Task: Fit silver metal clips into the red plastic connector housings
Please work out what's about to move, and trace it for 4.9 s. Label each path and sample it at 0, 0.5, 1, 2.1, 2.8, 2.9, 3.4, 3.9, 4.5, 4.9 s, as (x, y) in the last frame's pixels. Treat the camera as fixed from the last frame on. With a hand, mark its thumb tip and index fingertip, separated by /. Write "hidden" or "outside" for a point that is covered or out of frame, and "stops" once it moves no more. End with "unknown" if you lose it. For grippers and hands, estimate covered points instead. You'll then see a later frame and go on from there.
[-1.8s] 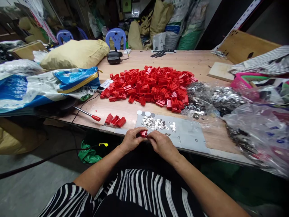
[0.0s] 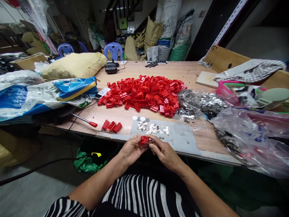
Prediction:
red plastic connector housing: (144, 140) (146, 140) (119, 124) (118, 127) stops
red plastic connector housing: hidden hidden hidden (143, 138) (144, 139) (145, 139) (146, 141) (146, 142) (147, 141) (148, 144)
small yellow-handled screwdriver: (151, 141) (153, 138) hidden (159, 143) (164, 137) (165, 136) (159, 140) (158, 142) (162, 138) (160, 142)
left hand: (142, 135)/(143, 136) (142, 135)/(142, 138) (121, 129)/(124, 128) (141, 141)/(145, 135) (147, 143)/(143, 135) (147, 143)/(144, 135) (150, 144)/(149, 137) (150, 144)/(151, 138) (150, 144)/(149, 137) (151, 147)/(152, 139)
right hand: (150, 144)/(145, 136) (153, 136)/(147, 135) (164, 117)/(159, 113) (152, 140)/(150, 139) (162, 136)/(161, 136) (162, 136)/(162, 136) (154, 139)/(153, 140) (155, 142)/(152, 143) (156, 139)/(152, 139) (152, 142)/(155, 143)

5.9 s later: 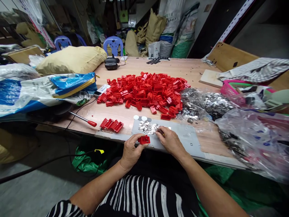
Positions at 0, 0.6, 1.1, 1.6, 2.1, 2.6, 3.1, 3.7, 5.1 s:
small yellow-handled screwdriver: (160, 132) (158, 140) (158, 141) (161, 131) (163, 130) (160, 140) (162, 140) (154, 144) (154, 141)
left hand: (148, 142)/(146, 136) (151, 148)/(149, 140) (148, 149)/(145, 140) (146, 144)/(143, 137) (146, 143)/(144, 136) (149, 143)/(148, 131) (149, 143)/(148, 131) (145, 142)/(147, 133) (143, 134)/(140, 137)
right hand: (156, 132)/(157, 133) (152, 141)/(151, 141) (154, 143)/(152, 141) (159, 131)/(159, 132) (160, 130)/(160, 132) (152, 141)/(155, 140) (154, 140)/(157, 141) (153, 144)/(150, 142) (153, 143)/(147, 133)

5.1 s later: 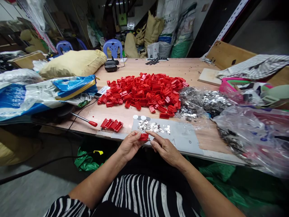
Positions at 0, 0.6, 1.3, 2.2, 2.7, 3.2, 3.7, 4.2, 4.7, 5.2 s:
red plastic connector housing: (144, 137) (144, 138) (121, 126) (125, 127) stops
red plastic connector housing: hidden (164, 116) (164, 115) (148, 144) (147, 139) (147, 139) (148, 140) stops
small yellow-handled screwdriver: (153, 139) (152, 139) hidden (164, 139) (167, 131) (172, 131) (160, 141) (160, 142) (160, 141) (162, 142)
left hand: (142, 133)/(139, 135) (143, 134)/(143, 135) (123, 129)/(126, 126) (148, 143)/(149, 138) (148, 142)/(145, 135) (149, 143)/(146, 135) (149, 144)/(150, 135) stops
right hand: (151, 141)/(146, 132) (152, 140)/(145, 135) (165, 116)/(165, 112) (157, 137)/(156, 139) (165, 130)/(165, 130) (167, 130)/(167, 130) (156, 140)/(154, 141) (155, 141)/(153, 143) (156, 141)/(153, 140) (156, 141)/(155, 142)

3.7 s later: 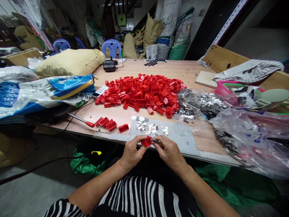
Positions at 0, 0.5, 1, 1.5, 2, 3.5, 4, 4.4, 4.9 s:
red plastic connector housing: (146, 142) (146, 143) (146, 143) (146, 143) (146, 143) (147, 143) (148, 146) (147, 146) (147, 151)
left hand: (147, 145)/(148, 137) (147, 146)/(148, 137) (147, 146)/(147, 137) (146, 146)/(147, 138) (145, 145)/(148, 138) (146, 146)/(149, 138) (149, 148)/(151, 140) (151, 151)/(150, 141) (150, 158)/(146, 146)
right hand: (154, 142)/(152, 142) (153, 142)/(151, 144) (154, 142)/(151, 141) (154, 142)/(153, 143) (154, 141)/(155, 145) (156, 140)/(157, 143) (152, 143)/(156, 143) (151, 144)/(155, 143) (153, 153)/(152, 149)

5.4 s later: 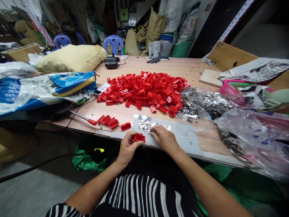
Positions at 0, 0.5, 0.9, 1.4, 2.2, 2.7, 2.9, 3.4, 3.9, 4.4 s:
red plastic connector housing: (139, 138) (138, 137) (145, 138) (149, 140) (147, 138) (151, 142) (147, 139) (144, 136) stops
small yellow-handled screwdriver: (154, 131) (157, 129) (157, 135) (160, 135) (158, 144) (159, 141) (159, 141) (154, 142) (149, 142) (153, 139)
left hand: (143, 141)/(139, 134) (145, 141)/(141, 134) (151, 142)/(148, 134) (152, 143)/(150, 134) (149, 143)/(150, 134) (154, 148)/(152, 137) (150, 144)/(148, 135) (146, 141)/(148, 132) stops
right hand: (153, 132)/(151, 130) (154, 131)/(154, 131) (152, 135)/(153, 133) (155, 135)/(155, 134) (157, 144)/(154, 142) (154, 143)/(157, 144) (155, 141)/(153, 140) (153, 143)/(150, 142) (151, 143)/(148, 143) (154, 141)/(150, 138)

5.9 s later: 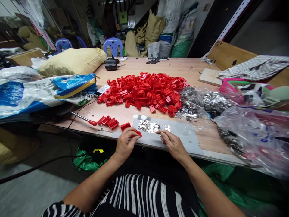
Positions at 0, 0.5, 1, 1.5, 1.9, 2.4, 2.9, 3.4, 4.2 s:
red plastic connector housing: (125, 126) (114, 120) stops
red plastic connector housing: (137, 133) (121, 120) (121, 123) stops
red plastic connector housing: hidden hidden (162, 110) (144, 138) (144, 137) (145, 138) (147, 140) (148, 141) (149, 142)
small yellow-handled screwdriver: (160, 135) (164, 120) (165, 126) (166, 135) (162, 133) (164, 136) (158, 140) stops
left hand: (139, 136)/(139, 137) (125, 128)/(125, 123) (134, 131)/(133, 123) (147, 140)/(144, 134) (146, 141)/(144, 134) (146, 141)/(145, 134) (149, 143)/(149, 135) (149, 144)/(151, 137) (151, 145)/(151, 138)
right hand: (161, 133)/(156, 133) (164, 121)/(162, 116) (163, 116)/(159, 114) (162, 135)/(158, 134) (161, 135)/(161, 133) (160, 136)/(159, 136) (156, 140)/(154, 141) (157, 142)/(154, 143) (158, 143)/(156, 145)

